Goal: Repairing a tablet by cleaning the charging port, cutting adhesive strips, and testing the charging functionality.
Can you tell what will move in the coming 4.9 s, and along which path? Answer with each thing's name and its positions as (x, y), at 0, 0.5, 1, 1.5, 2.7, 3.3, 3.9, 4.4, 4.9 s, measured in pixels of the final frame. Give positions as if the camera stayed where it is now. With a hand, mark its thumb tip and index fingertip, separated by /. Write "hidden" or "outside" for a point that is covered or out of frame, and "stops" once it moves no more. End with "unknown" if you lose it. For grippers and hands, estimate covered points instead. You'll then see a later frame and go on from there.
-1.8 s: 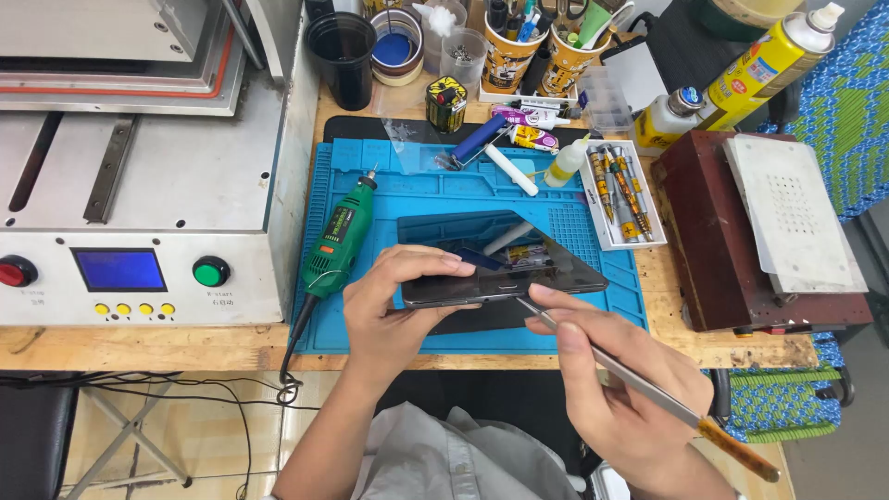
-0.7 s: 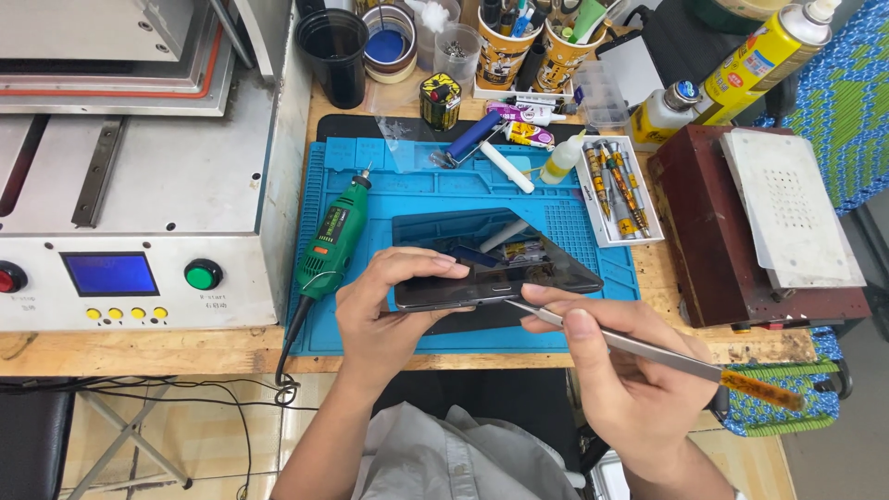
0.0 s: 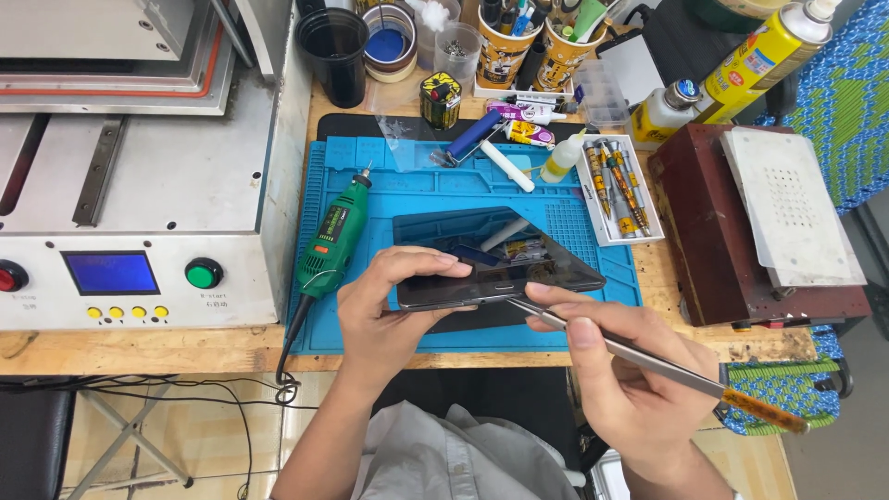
metal tweezers with amber taped end: (656, 365) (655, 363) (648, 367) (658, 377) (667, 363) (662, 376) (673, 358) (677, 365) (669, 372)
left hand: (469, 297)/(449, 268) (470, 297)/(448, 267) (470, 296)/(448, 266) (472, 296)/(449, 266) (478, 296)/(459, 270) (482, 300)/(457, 265) stops
right hand: (575, 314)/(559, 318) (575, 317)/(559, 312) (563, 316)/(551, 311) (579, 318)/(559, 321) (601, 309)/(572, 326) (593, 315)/(571, 319) (604, 311)/(582, 319) (608, 310)/(585, 318) (600, 314)/(573, 317)

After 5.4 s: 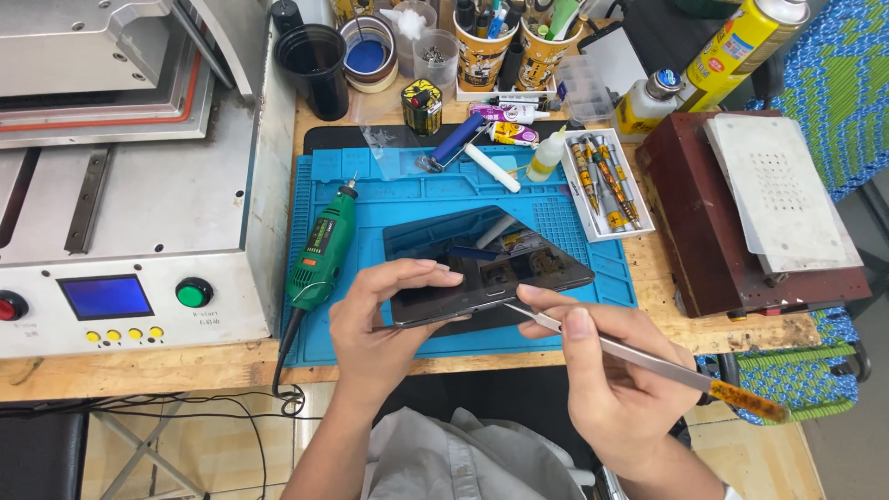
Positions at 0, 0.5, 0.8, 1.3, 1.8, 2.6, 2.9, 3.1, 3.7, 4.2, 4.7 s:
metal tweezers with amber taped end: (645, 361) (638, 367) (637, 372) (651, 376) (644, 383) (640, 377) (641, 383) (647, 386) (653, 380) (647, 377) (653, 385)
right hand: (574, 311)/(551, 316) (568, 317)/(542, 318) (566, 318)/(541, 318) (583, 319)/(551, 327) (575, 319)/(540, 328) (570, 325)/(542, 328) (571, 325)/(543, 328) (578, 325)/(541, 333) (581, 325)/(553, 330) (575, 324)/(546, 332) (581, 326)/(547, 337)

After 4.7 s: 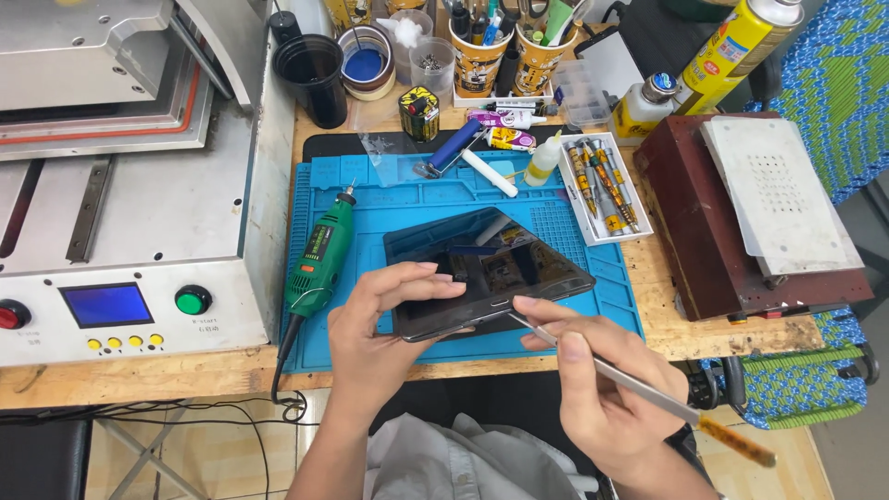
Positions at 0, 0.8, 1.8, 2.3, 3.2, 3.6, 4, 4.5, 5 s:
gray Samsung tablet: (481, 269) (479, 288) (467, 309) (462, 293) stops
metal tweezers with amber taped end: (640, 389) (647, 300) (541, 406) (637, 183) (623, 213) (618, 226) stops
black multi-head charging cable: hidden hidden hidden (324, 487) (303, 462) (420, 459) (441, 472) outside outside
left hand: (458, 311)/(429, 273) (465, 349)/(481, 336) (467, 439)/(464, 428) outside (301, 464)/(295, 446) (419, 432)/(435, 439) (451, 492)/(468, 470) outside (398, 477)/(455, 497)
right hand: (572, 330)/(539, 342) (633, 290)/(615, 301) (497, 409)/(487, 422) (613, 200)/(649, 242) (432, 452)/(426, 438) (425, 485)/(420, 481) outside outside outside/(483, 488)

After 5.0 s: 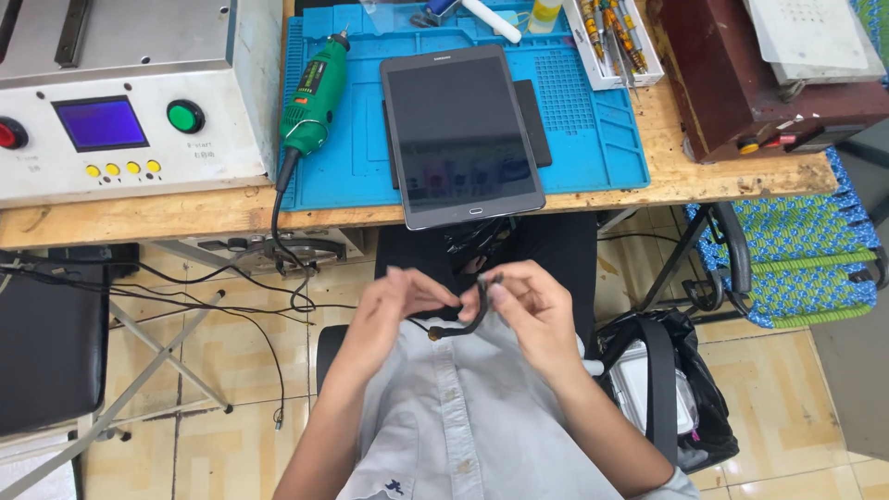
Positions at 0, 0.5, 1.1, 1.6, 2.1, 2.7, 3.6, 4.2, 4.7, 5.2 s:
gray Samsung tablet: (460, 135) (463, 128) (464, 126) (458, 129) (457, 127) (457, 116) (480, 125) (461, 131) stops
black multi-head charging cable: (482, 297) (478, 263) (484, 229) (470, 238) (471, 248) (470, 249) (475, 267) stops
left hand: (394, 264)/(451, 299) (422, 188)/(445, 209) (422, 183)/(445, 204) (426, 162)/(442, 174) (442, 187)/(447, 177) (440, 191)/(442, 179) (429, 210)/(445, 184) (374, 148)/(411, 132) (362, 147)/(408, 130) (371, 157)/(403, 144)
right hand: (485, 288)/(477, 276) (481, 260)/(473, 248) (486, 213)/(480, 196) (474, 225)/(464, 213) (482, 233)/(472, 222) (480, 235)/(474, 227) (591, 118)/(567, 102) (557, 121)/(534, 107) (557, 128)/(539, 117) (558, 127)/(539, 116)

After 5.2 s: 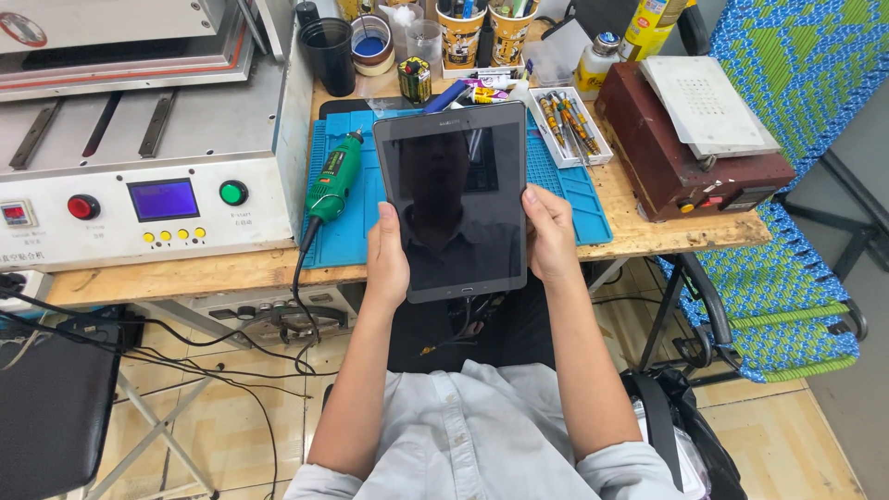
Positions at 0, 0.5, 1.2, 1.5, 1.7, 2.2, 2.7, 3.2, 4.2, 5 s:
gray Samsung tablet: (456, 203) (454, 203) (452, 204) (447, 206) (455, 203) (456, 205) (456, 205) (461, 210) (468, 216) (450, 199)
left hand: (379, 224)/(405, 213) (381, 209)/(419, 205) (369, 212)/(407, 204) (363, 213)/(377, 248) (377, 208)/(401, 232) (379, 206)/(415, 198) (385, 220)/(413, 211) (393, 219)/(416, 212) (395, 220)/(421, 215) (380, 219)/(411, 211)
right hand: (530, 195)/(515, 187) (528, 195)/(514, 190) (510, 191)/(504, 204) (509, 190)/(504, 202) (512, 191)/(513, 209) (519, 187)/(501, 184) (525, 192)/(509, 184) (540, 137)/(532, 106) (551, 134)/(535, 124) (460, 280)/(516, 206)

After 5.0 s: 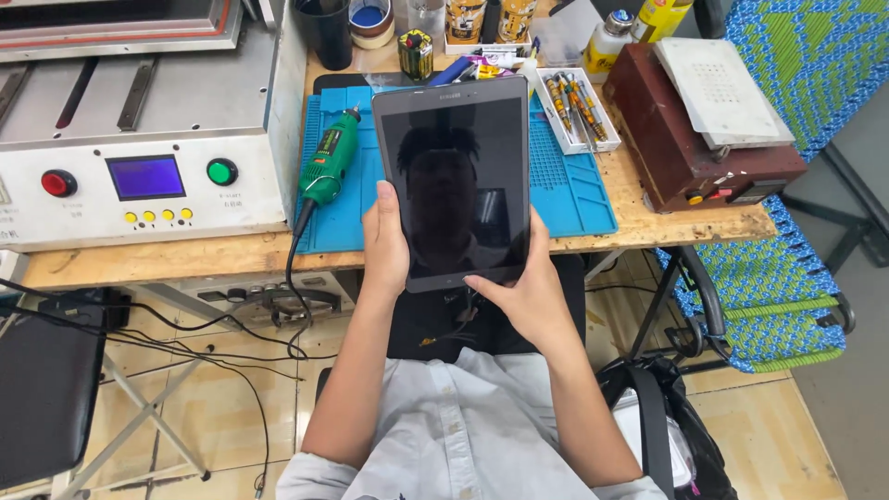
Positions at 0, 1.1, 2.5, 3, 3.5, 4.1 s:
left hand: (380, 204)/(413, 197) (388, 205)/(408, 191) (377, 203)/(388, 183) (379, 196)/(398, 174) (379, 204)/(393, 184) (376, 193)/(389, 170)
right hand: (466, 274)/(527, 197) (474, 276)/(533, 201) (472, 283)/(479, 279) (470, 286)/(477, 283) stops

